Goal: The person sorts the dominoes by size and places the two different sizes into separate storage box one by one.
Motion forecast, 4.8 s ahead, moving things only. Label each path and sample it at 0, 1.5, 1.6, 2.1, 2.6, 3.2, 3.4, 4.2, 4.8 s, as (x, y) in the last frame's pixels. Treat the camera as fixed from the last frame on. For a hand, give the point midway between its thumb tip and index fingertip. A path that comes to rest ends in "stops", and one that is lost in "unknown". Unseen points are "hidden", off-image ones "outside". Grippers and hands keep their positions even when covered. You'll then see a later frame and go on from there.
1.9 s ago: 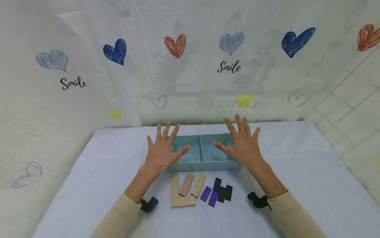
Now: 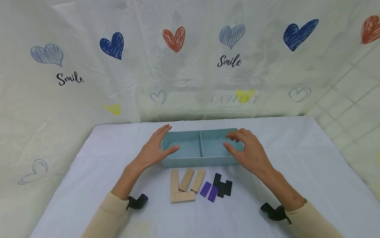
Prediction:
left hand: (179, 137) (175, 144) stops
right hand: (231, 143) (232, 160) (233, 161) (232, 165) (231, 170) (229, 179) (228, 182) (229, 190) (229, 183)

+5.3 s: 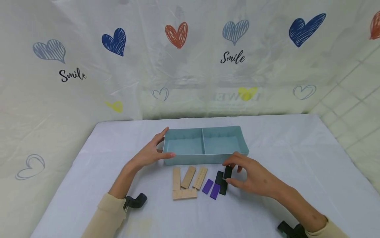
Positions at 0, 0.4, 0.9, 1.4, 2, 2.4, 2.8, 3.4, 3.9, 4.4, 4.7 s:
small black domino: (228, 173) (228, 167) (228, 161) (229, 154) (229, 149) (229, 148) (228, 146) (225, 143) (224, 141) stops
right hand: (230, 175) (231, 170) (231, 166) (232, 158) (231, 153) (232, 150) (230, 149) (228, 145) (226, 143) stops

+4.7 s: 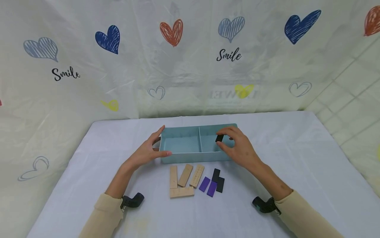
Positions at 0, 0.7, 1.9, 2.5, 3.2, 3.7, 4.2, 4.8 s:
small black domino: (220, 138) (219, 136) (213, 144) stops
right hand: (222, 140) (222, 136) (220, 141) (219, 145) (218, 149) (218, 154) (217, 157) (216, 163)

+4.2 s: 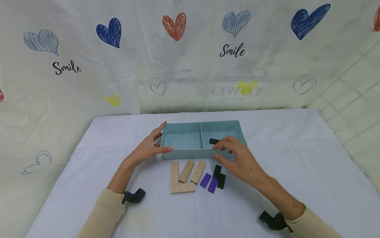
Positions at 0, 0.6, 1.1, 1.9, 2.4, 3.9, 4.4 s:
right hand: (219, 155) (218, 160) (218, 167) (219, 171) (220, 175) (220, 182) (222, 182)

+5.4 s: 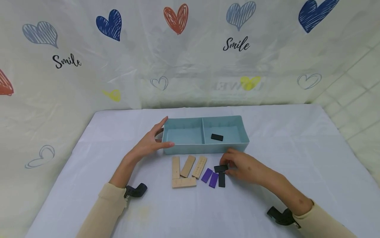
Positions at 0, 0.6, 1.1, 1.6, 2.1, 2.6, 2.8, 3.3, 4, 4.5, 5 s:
small black domino: (221, 169) (220, 166) (218, 161) (217, 155) (218, 150) (220, 147) (221, 144) (222, 140) (224, 137) (225, 136) (226, 134)
right hand: (229, 171) (228, 168) (226, 164) (224, 159) (225, 154) (227, 149) (228, 147) (229, 143) (231, 140) (233, 138) (234, 137)

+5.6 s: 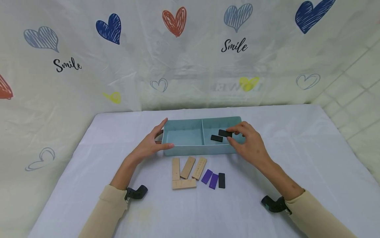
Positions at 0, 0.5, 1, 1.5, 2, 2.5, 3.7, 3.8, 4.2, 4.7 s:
small black domino: (225, 134) (229, 143) stops
right hand: (233, 136) (234, 134) (234, 135) (233, 138) (230, 142) (228, 147) (222, 155) (222, 155) (220, 159) (220, 162)

